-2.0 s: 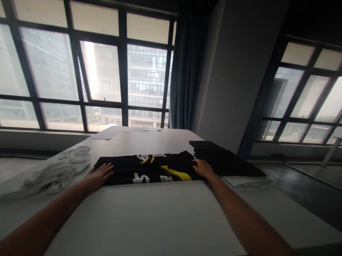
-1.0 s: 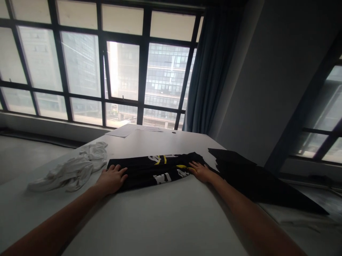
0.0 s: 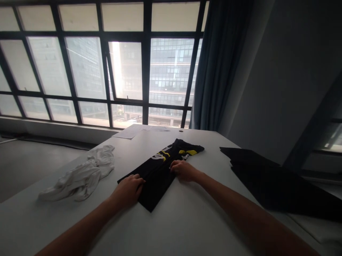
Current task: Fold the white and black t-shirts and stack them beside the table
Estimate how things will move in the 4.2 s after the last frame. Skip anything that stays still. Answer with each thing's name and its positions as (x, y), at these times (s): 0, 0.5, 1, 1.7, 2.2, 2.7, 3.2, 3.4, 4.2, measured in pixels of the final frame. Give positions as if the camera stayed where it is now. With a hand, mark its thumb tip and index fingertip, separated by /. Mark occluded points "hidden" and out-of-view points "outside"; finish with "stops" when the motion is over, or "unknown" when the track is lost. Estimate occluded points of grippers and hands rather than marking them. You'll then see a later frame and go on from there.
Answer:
black t-shirt with white and yellow print: (159, 171) (189, 192) (191, 188) (193, 190) (188, 191) (200, 211) (195, 202) (196, 203) (198, 203)
left hand: (142, 186)/(146, 184) (177, 222)/(183, 217) (184, 217)/(198, 211) (196, 228)/(204, 232) (154, 210)/(164, 209) (175, 247)/(183, 248) (174, 199)/(172, 186) (172, 198)/(176, 193) (175, 217)/(177, 217)
right hand: (177, 172)/(170, 171) (227, 199)/(218, 197) (204, 210)/(201, 207) (218, 206)/(212, 203) (225, 237)/(206, 218) unknown

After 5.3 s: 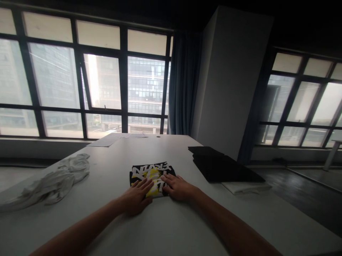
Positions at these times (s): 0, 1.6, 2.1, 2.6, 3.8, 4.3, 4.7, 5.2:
black t-shirt with white and yellow print: (153, 180) (152, 183) (160, 179) (169, 165) (188, 141) (204, 149) stops
white t-shirt: (55, 181) (55, 181) (55, 181) (55, 181) (55, 181) (55, 181) (52, 180) (145, 184)
left hand: (153, 199)/(155, 184) (140, 178)/(137, 170) (137, 175)/(134, 169) (138, 177)/(137, 172) (137, 179)/(137, 173) (138, 176)/(137, 172) (89, 163)/(87, 166) (151, 184)/(153, 172)
right hand: (162, 187)/(160, 178) (164, 177)/(172, 174) (175, 165)/(177, 162) (178, 150)/(178, 149) (195, 128)/(197, 126) (192, 152)/(195, 154) (180, 165)/(181, 164) (170, 176)/(166, 166)

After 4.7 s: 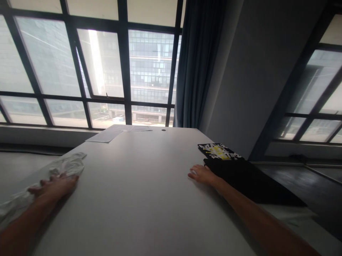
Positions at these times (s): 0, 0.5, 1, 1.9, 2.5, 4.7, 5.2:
white t-shirt: (48, 181) (147, 189) (149, 176) (159, 194) (160, 223) (156, 201) (148, 203)
left hand: (79, 171)/(79, 172) (151, 209)/(155, 188) (97, 173)/(100, 173) (111, 207)/(122, 193) unknown
right hand: (189, 174)/(190, 171) (177, 190)/(172, 176) (202, 183)/(199, 182) (183, 206)/(182, 206) (158, 226)/(152, 211) (201, 200)/(206, 197) (192, 165)/(189, 165)

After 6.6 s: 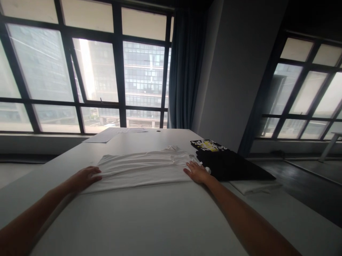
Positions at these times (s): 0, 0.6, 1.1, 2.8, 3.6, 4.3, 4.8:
white t-shirt: (143, 169) (144, 171) (145, 171) (144, 196) (142, 193) (143, 201) (141, 185)
left hand: (102, 176)/(101, 173) (98, 168)/(99, 171) (109, 171)/(109, 173) (101, 174)/(102, 173) (95, 160)/(94, 161) (99, 190)/(103, 183) (105, 178)/(106, 175)

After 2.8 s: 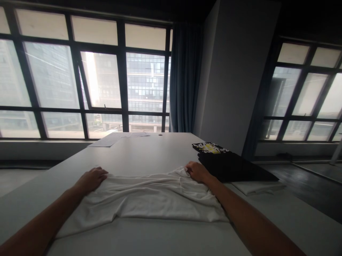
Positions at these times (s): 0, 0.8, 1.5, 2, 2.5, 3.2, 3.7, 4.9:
white t-shirt: (147, 198) (145, 193) (146, 201) (144, 186) (147, 181) (136, 177) (140, 172) (166, 179)
left hand: (106, 175)/(107, 175) (101, 161)/(100, 162) (104, 190)/(107, 184) (110, 178)/(110, 177) (111, 180)/(113, 176) (105, 181)/(107, 178) (116, 182)/(119, 177) (147, 200)/(156, 199)

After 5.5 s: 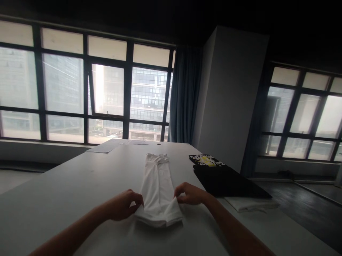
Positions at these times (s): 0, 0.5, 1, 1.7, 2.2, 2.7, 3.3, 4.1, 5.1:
white t-shirt: (159, 191) (159, 190) (159, 190) (158, 202) (156, 197) (151, 194) (149, 197) (154, 202) (153, 207)
left hand: (139, 208)/(143, 211) (143, 190)/(144, 184) (137, 208)/(148, 204) (140, 223)/(147, 207) (139, 202)/(148, 201) (138, 183)/(139, 189) (135, 197)/(134, 199) (127, 230)/(140, 204) (134, 185)/(130, 190)
right hand: (176, 203)/(175, 202) (175, 187)/(176, 186) (182, 196)/(173, 192) (175, 200)/(166, 195) (169, 195)/(164, 194) (166, 186)/(166, 190) (167, 196)/(164, 193) (176, 221)/(176, 214) (165, 191)/(164, 189)

